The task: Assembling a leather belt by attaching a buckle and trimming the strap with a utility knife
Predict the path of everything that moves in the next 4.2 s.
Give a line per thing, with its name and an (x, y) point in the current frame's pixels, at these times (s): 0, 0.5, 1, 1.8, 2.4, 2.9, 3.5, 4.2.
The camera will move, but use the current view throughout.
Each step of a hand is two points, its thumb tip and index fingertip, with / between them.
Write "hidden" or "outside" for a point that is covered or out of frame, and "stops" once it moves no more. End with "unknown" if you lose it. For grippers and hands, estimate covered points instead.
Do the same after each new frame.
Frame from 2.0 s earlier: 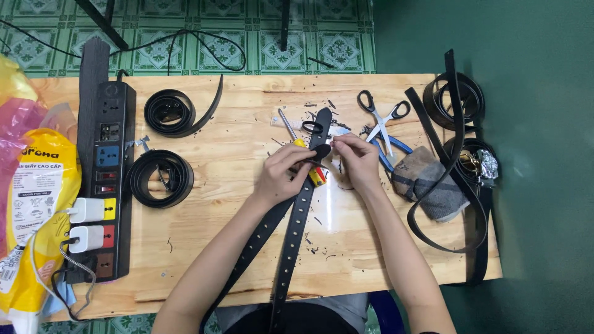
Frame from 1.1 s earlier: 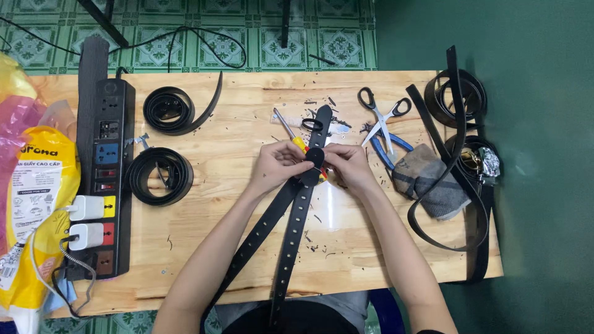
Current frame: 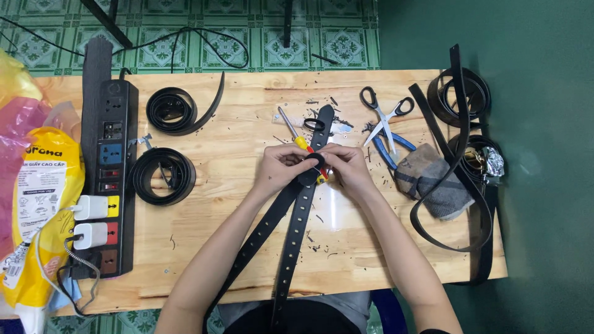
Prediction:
black perforated belt strap: (262, 231) (259, 233) (256, 237) (255, 239) (255, 239) (255, 239) (250, 263) (249, 217)
metal buckle with black leather tab: (315, 162) (314, 162) (312, 161) (292, 146) (285, 148) (283, 148) (278, 137) (278, 137)
left hand: (318, 162)/(313, 153) (317, 162)/(314, 151) (315, 160)/(312, 150) (290, 137)/(292, 134) (272, 137)/(271, 138) (268, 138)/(266, 136) (295, 203)/(292, 193) (287, 145)/(292, 138)
right hand: (321, 154)/(316, 152) (322, 153)/(316, 152) (317, 157)/(314, 152) (330, 147)/(327, 145) (319, 154)/(317, 153) (322, 152)/(320, 152) (346, 137)/(348, 134) (402, 119)/(388, 107)

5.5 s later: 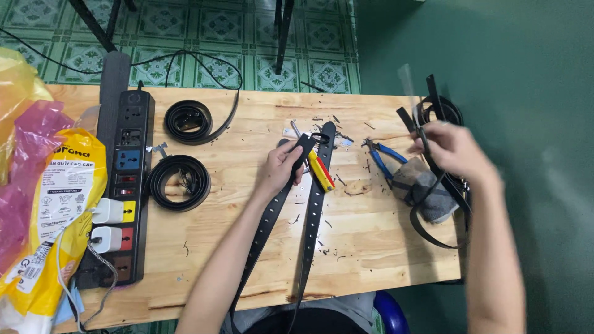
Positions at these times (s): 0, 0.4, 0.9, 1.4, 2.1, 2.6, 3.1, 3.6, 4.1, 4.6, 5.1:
black perforated belt strap: (266, 223) outside (208, 282) (226, 254) (238, 206) (234, 188) (229, 197) (227, 203) (228, 203) stops
black-handled scissors: (418, 121) (369, 151) (376, 150) (380, 154) (353, 159) (346, 161) (336, 159) (332, 159) stops
left hand: (301, 148)/(308, 146) (322, 160)/(331, 151) (324, 173)/(318, 178) (331, 163)/(324, 164) (322, 138)/(319, 125) (318, 132)/(313, 118) (315, 142)/(324, 137) (316, 145)/(322, 138) (320, 147)/(322, 138) (321, 150)/(318, 143) (326, 149)/(316, 148)
right hand: (418, 144)/(416, 140) (335, 165)/(348, 160) (336, 161)/(352, 159) (341, 163)/(356, 166) (345, 168)/(356, 172) (347, 175)/(357, 171) (341, 178)/(356, 171) (336, 183)/(347, 177) (333, 184)/(343, 178) stops

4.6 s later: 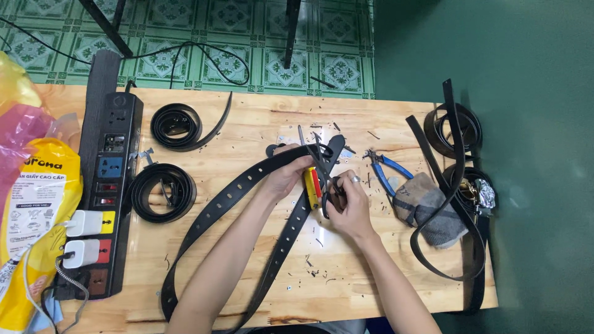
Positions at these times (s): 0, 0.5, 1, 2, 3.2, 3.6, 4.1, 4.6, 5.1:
black perforated belt strap: (204, 218) (205, 218) (211, 220) (209, 211) (207, 208) (208, 206) (212, 209) stops
black-handled scissors: (325, 173) (325, 175) (332, 179) (332, 178) (325, 182) (325, 181) (330, 184) stops
left hand: (313, 160)/(310, 153) (317, 161)/(306, 159) (327, 155)/(319, 137) (320, 154)/(317, 163) (321, 153)/(319, 167) (317, 151)/(314, 165) (322, 157)/(320, 171) (321, 157)/(318, 172) (327, 163)/(323, 177)
right hand: (320, 198)/(335, 194) (318, 201)/(333, 195) (323, 195)/(330, 198) (332, 202)/(324, 208) (318, 202)/(320, 208) (316, 202)/(319, 208) (321, 202)/(322, 209) stops

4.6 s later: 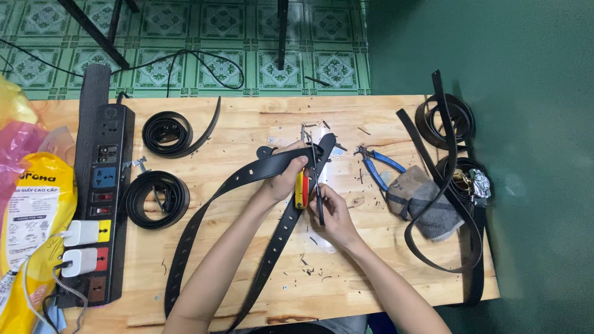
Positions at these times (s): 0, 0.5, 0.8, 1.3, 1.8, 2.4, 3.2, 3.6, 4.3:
black-handled scissors: (317, 180) (321, 180) (319, 179) (325, 179) (323, 181) (335, 179) (322, 186) stops
right hand: (308, 199)/(313, 206) (311, 199)/(313, 204) (311, 197)/(315, 204) (314, 197)/(316, 204) (315, 196)/(317, 204) (327, 195)/(323, 200) (321, 208)/(313, 205) (319, 206)/(314, 208) (315, 206)/(314, 209)

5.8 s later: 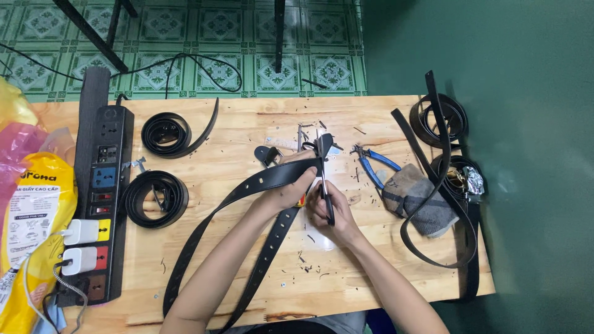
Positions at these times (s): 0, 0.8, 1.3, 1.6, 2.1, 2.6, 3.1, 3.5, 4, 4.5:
black perforated belt strap: (206, 220) (197, 218) (195, 218) (194, 216) (180, 231) (178, 234) (186, 219) (189, 221) (198, 211) (198, 209)
black-handled scissors: (325, 182) (336, 175) (352, 171) (367, 163) (367, 165) (366, 164) (367, 166) (364, 164) (359, 163) (357, 147)
left hand: (314, 165)/(310, 175) (311, 157)/(307, 170) (306, 156)/(304, 170) (289, 137)/(293, 151) (284, 163)/(291, 174) (263, 174)/(272, 162) (249, 128)/(245, 123) (257, 147)/(257, 142) stops
right hand: (318, 197)/(313, 201) (329, 195)/(322, 195) (339, 189)/(335, 188) (349, 174)/(350, 185) (356, 173)/(372, 173) (352, 177)/(359, 175) (351, 177)/(359, 174) (350, 176)/(357, 173) (351, 174)/(356, 171) (340, 152)/(340, 150)

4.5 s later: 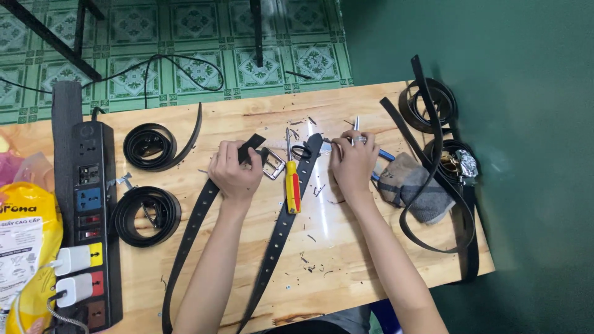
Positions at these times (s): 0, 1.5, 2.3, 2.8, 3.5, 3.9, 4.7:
black-handled scissors: (355, 141) (355, 141) (379, 148) (383, 150) stops
right hand: (334, 147)/(334, 145) (357, 145)/(351, 142) (370, 149)/(371, 141) (349, 146)/(349, 147) (355, 141)/(353, 140) (351, 140)/(352, 134) (346, 141)/(344, 140)

